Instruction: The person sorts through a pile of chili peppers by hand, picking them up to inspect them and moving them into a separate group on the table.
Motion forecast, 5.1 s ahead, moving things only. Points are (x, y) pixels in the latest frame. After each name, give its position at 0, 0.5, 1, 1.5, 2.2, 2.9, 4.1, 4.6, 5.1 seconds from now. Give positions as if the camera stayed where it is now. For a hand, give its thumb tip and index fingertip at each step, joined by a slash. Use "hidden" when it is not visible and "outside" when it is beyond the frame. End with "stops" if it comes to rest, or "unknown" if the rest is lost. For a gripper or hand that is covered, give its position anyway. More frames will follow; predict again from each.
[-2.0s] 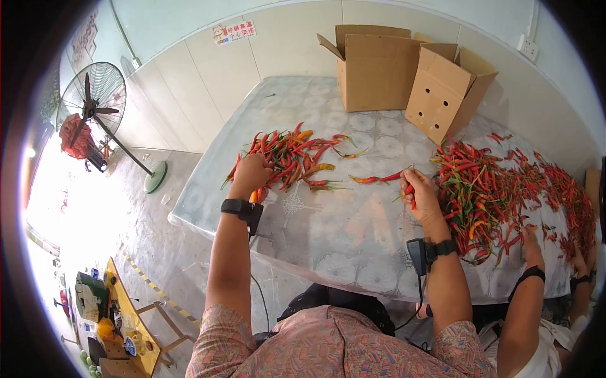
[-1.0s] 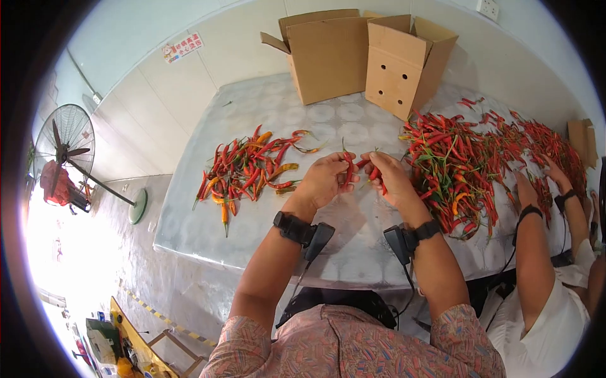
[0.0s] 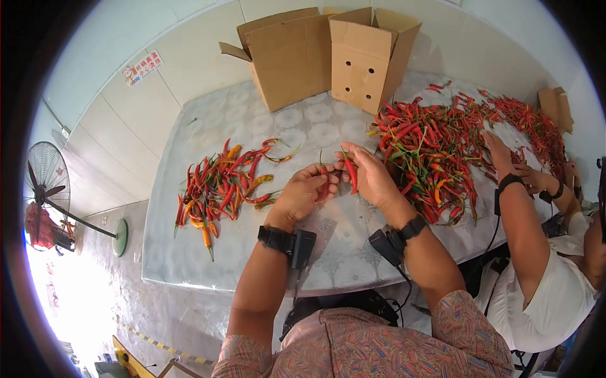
bunch of red chili peppers: (324, 185) (319, 184) (314, 183) (317, 181) (319, 182) (312, 184) (304, 185) (305, 186) (314, 181)
small bunch of red chili peppers: (350, 173) (344, 175) (337, 178) hidden hidden hidden hidden hidden hidden
clump of mixed chili peppers: (437, 192) (437, 192) (423, 200) (361, 179) (334, 179) stops
left hand: (327, 175)/(333, 170) (333, 179)/(334, 177) (324, 172)/(323, 174) (311, 166)/(318, 170) (311, 166)/(322, 167) (314, 165)/(321, 168) (307, 160)/(306, 163) (311, 161)/(309, 166) (334, 181)/(332, 175)
right hand: (358, 149)/(342, 146) (327, 171)/(331, 150) (413, 225)/(430, 189) (391, 187)/(393, 170) (346, 179)/(353, 174) (340, 172)/(341, 171) (349, 186)/(353, 170) (350, 169)/(348, 163) (345, 166)/(340, 165)

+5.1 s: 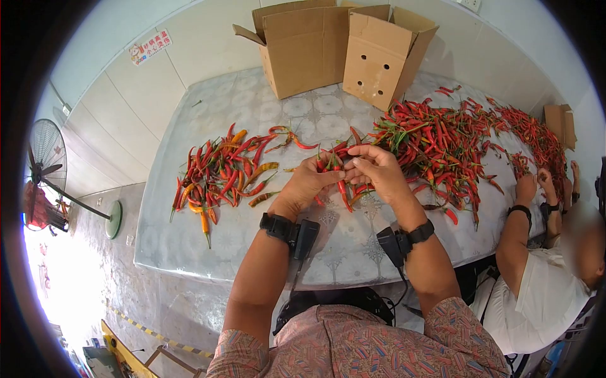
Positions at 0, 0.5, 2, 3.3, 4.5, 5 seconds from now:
bunch of red chili peppers: (323, 172) (321, 175) (322, 177) (313, 170) (329, 163) (306, 160)
left hand: (344, 173)/(341, 167) (326, 156)/(330, 154) (332, 159)/(335, 161) (317, 150)/(320, 153) (335, 162)/(336, 161) (308, 148)/(314, 150)
right hand: (356, 158)/(350, 157) (353, 178)/(349, 169) (366, 186)/(363, 177) (361, 162)/(361, 149) (347, 155)/(339, 149) (344, 176)/(344, 163)

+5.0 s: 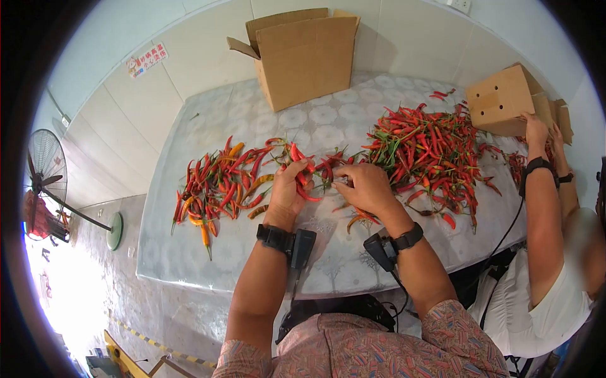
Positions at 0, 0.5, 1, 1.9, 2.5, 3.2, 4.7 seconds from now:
bunch of red chili peppers: (302, 172) (303, 174) (305, 173) (314, 177) (301, 174) (304, 176) (316, 180)
left hand: (303, 160)/(310, 161) (304, 160)/(308, 161) (305, 160)/(311, 160) (319, 165)/(322, 162) (294, 157)/(301, 155) (304, 160)/(305, 157) (317, 163)/(320, 161)
right hand: (339, 186)/(339, 173) (341, 191)/(334, 182) (339, 191)/(338, 186) (337, 175)/(339, 162) (346, 171)/(334, 153) (345, 165)/(347, 155) (331, 180)/(327, 166)

